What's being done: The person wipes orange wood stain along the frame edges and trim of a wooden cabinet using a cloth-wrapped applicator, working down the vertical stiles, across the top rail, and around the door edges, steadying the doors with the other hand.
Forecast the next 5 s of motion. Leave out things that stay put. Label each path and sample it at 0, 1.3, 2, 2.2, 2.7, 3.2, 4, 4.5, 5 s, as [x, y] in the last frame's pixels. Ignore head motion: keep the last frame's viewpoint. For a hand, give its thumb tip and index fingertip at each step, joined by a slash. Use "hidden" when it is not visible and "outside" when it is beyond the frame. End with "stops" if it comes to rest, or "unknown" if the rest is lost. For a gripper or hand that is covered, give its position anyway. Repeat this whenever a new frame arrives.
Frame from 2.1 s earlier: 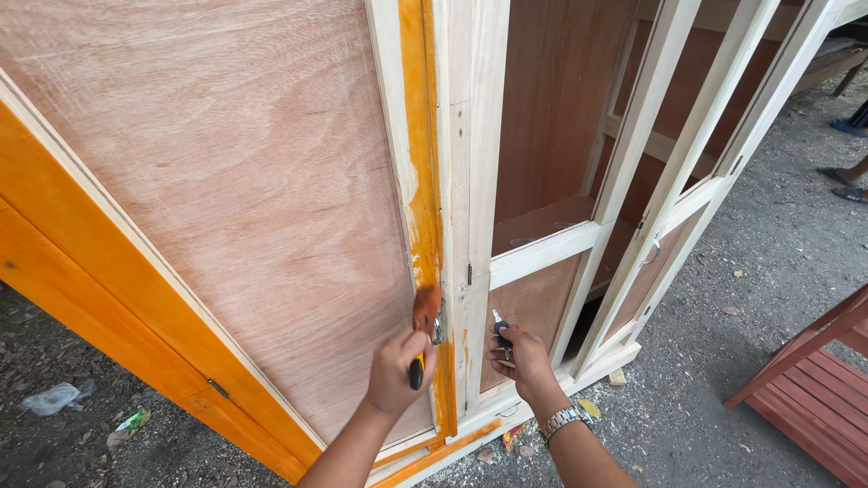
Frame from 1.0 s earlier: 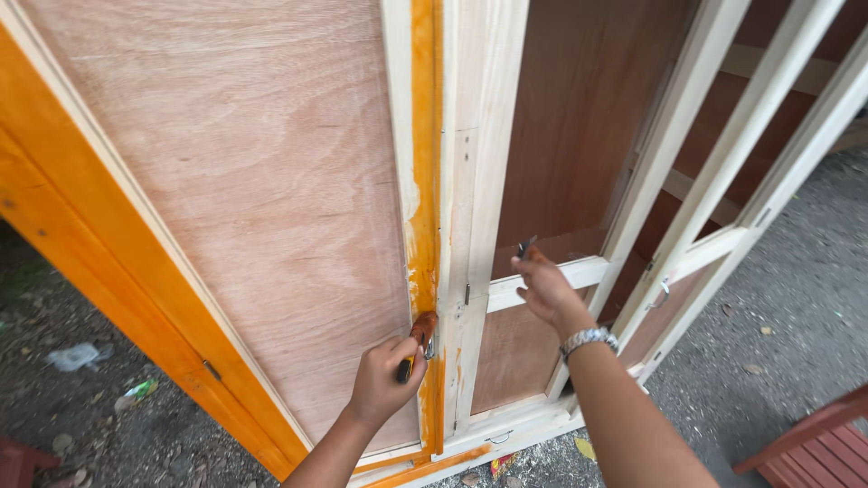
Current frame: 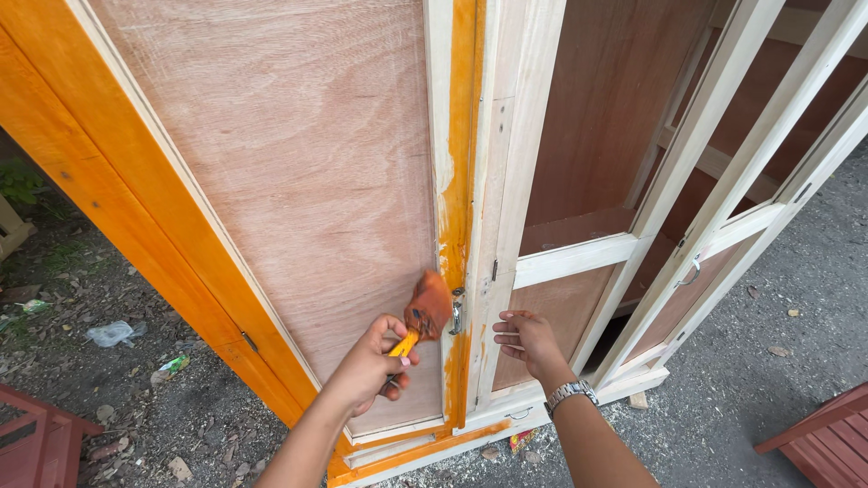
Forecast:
cloth-wrapped brush with yellow and black handle: [426, 313] [429, 288] [438, 323] [432, 312] [432, 307] [426, 350] stops
left hand: [412, 357]/[410, 338] [423, 346]/[419, 319] [408, 366]/[415, 337] [404, 359]/[409, 332] [402, 358]/[406, 327] [425, 392]/[418, 374] [417, 380]/[414, 360] [424, 390]/[420, 365] [425, 396]/[418, 371]
right hand: [513, 317]/[503, 317] [539, 319]/[529, 320] [535, 333]/[526, 330] [538, 334]/[528, 332] [517, 346]/[506, 341] [507, 392]/[497, 389] [489, 404]/[479, 401] [480, 368]/[469, 360] [488, 371]/[478, 363]

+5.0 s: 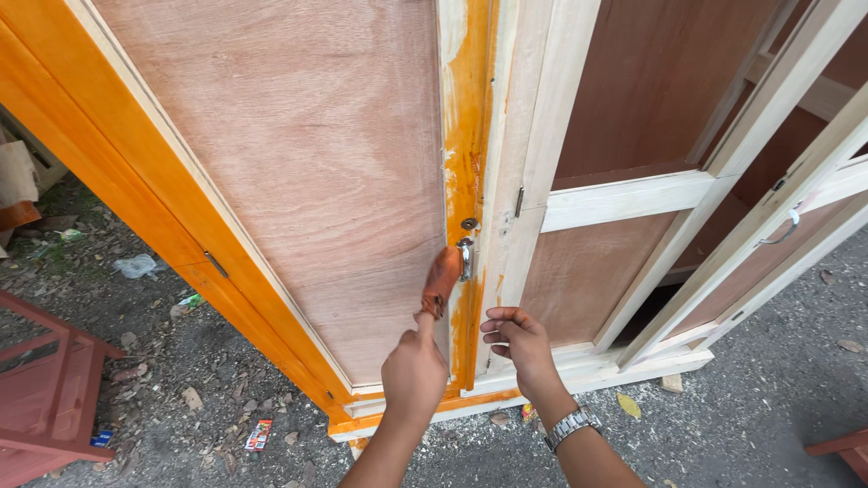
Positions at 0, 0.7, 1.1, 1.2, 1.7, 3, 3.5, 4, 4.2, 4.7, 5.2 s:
cloth-wrapped brush with yellow and black handle: [438, 287] [445, 287] [441, 285] [440, 285] [435, 282] [471, 310] [475, 307] [453, 294] [447, 285] [440, 282] [422, 339]
left hand: [427, 342]/[422, 314] [444, 330]/[444, 326] [423, 319]/[424, 313] [422, 324]/[424, 315] [431, 330]/[423, 309] [502, 344]/[497, 341] [516, 333]/[511, 334] [496, 317]/[492, 317] [487, 308]/[480, 305] [477, 300]/[467, 294] [435, 365]/[427, 363]
right hand: [502, 323]/[491, 314] [505, 330]/[496, 322] [503, 339]/[494, 330] [499, 340]/[490, 332] [514, 336]/[503, 329] [528, 320]/[521, 327] [497, 329]/[495, 335] [483, 316]/[482, 331] [472, 304]/[478, 319] [465, 298]/[465, 313] [443, 355]/[448, 375]

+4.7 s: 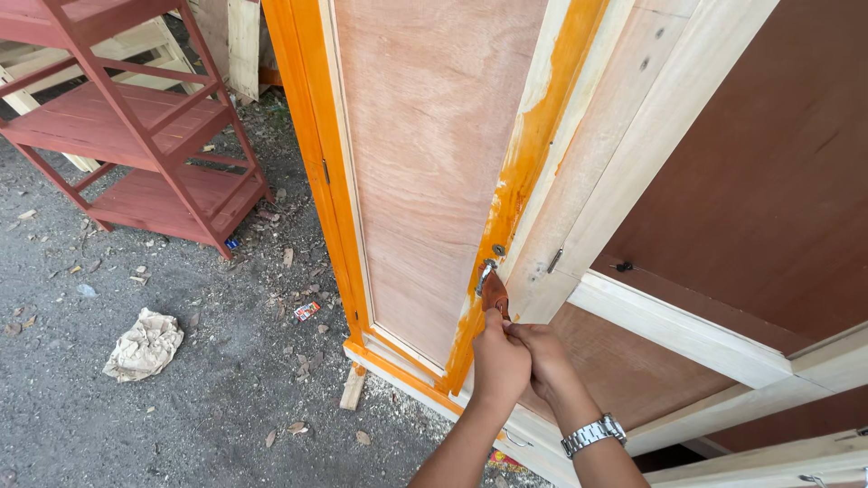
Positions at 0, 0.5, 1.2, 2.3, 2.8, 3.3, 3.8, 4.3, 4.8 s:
cloth-wrapped brush with yellow and black handle: [495, 297] [453, 330] [470, 315] [479, 305] [471, 308] [480, 298] [458, 332] [478, 308] [465, 324]
left hand: [512, 331]/[508, 321] [448, 357]/[445, 351] [455, 341]/[457, 331] [460, 335]/[461, 325] [442, 335]/[441, 332] [463, 322]/[451, 330] [446, 353]/[445, 355] [458, 330]/[458, 332] [448, 359]/[444, 342]
right hand: [510, 324]/[501, 336] [458, 354]/[453, 372] [511, 356]/[502, 367] [533, 313]/[524, 303] [533, 278]/[534, 257] [530, 239]/[542, 247] [529, 242]/[542, 249] [530, 241]/[554, 224] [529, 240]/[548, 235]

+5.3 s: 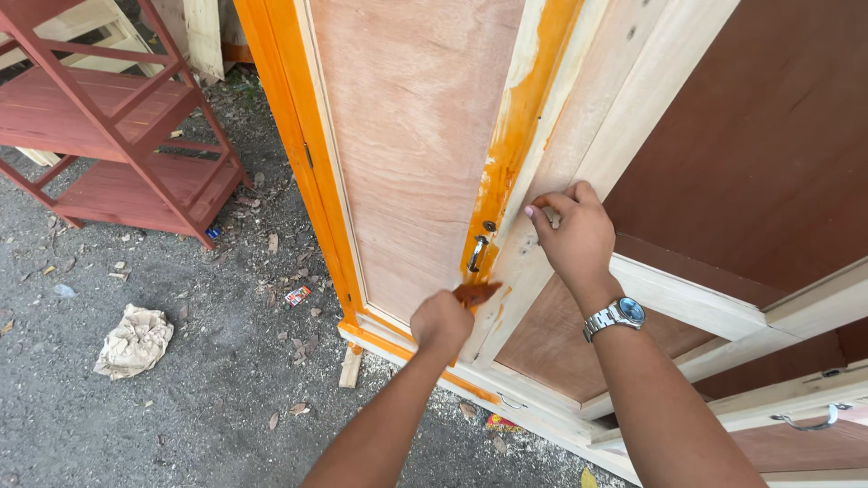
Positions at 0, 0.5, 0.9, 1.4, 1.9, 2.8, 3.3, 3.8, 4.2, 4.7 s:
cloth-wrapped brush with yellow and black handle: [473, 294] [485, 297] [472, 309] [473, 278] [471, 280] [479, 275] [478, 274] [494, 319] [482, 295] [450, 274]
left hand: [461, 313]/[457, 311] [470, 327]/[463, 324] [476, 330]/[480, 326] [479, 278]/[469, 293] [467, 285]/[462, 306] [475, 291]/[476, 284] [470, 285]/[468, 288] [478, 333]/[469, 327] [468, 322]/[463, 311] [418, 279]/[419, 276]
right hand: [529, 212]/[537, 208] [547, 189]/[548, 191] [546, 191]/[546, 187] [552, 193]/[548, 189] [552, 190]/[551, 187] [575, 154]/[588, 125] [569, 173]/[580, 124] [576, 191]/[573, 150] [584, 201]/[581, 160] [593, 206]/[589, 165]

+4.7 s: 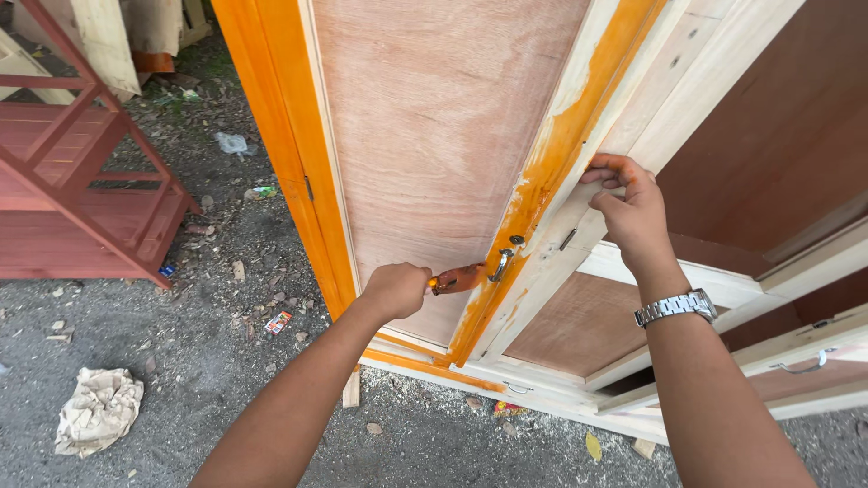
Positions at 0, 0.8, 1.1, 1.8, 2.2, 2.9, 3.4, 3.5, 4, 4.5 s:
cloth-wrapped brush with yellow and black handle: [454, 281] [480, 267] [479, 268] [491, 269] [474, 279] [450, 320] [474, 315] [475, 293] [466, 297] [464, 316]
left hand: [423, 290]/[423, 287] [440, 266]/[446, 264] [442, 272]/[443, 271] [458, 274]/[456, 274] [442, 285]/[445, 286] [428, 341]/[422, 341] [467, 329]/[469, 342] [469, 308]/[470, 319] [463, 328]/[458, 332] [463, 337]/[462, 343]
right hand: [596, 203]/[587, 165] [587, 231]/[586, 193] [578, 269]/[573, 229] [557, 271]/[552, 235] [556, 269]/[553, 235] [558, 303]/[553, 266] [551, 333]/[546, 298] [551, 334]/[545, 298] [534, 344]/[526, 308] [524, 355]/[517, 321]

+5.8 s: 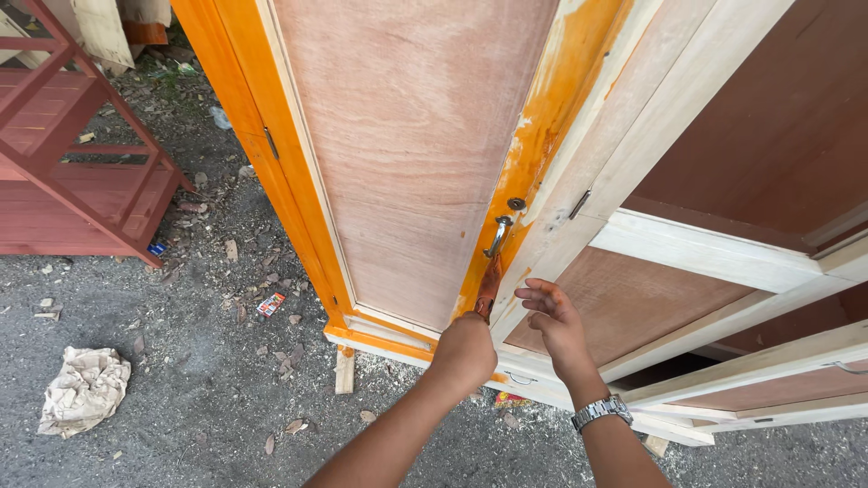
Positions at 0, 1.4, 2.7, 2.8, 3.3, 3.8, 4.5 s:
cloth-wrapped brush with yellow and black handle: [488, 289] [462, 321] [486, 274] [488, 269] [486, 272] [492, 275] [504, 263]
left hand: [481, 341]/[478, 332] [451, 339]/[444, 361] [485, 310]/[476, 315] [490, 306]/[481, 311] [486, 309]/[476, 310] [498, 308]/[489, 315] [511, 301]/[502, 305]
right hand: [533, 319]/[528, 284] [546, 309]/[538, 275] [555, 317]/[545, 283] [552, 311]/[542, 276] [549, 310]/[542, 273] [554, 313]/[547, 278] [577, 319]/[573, 281]

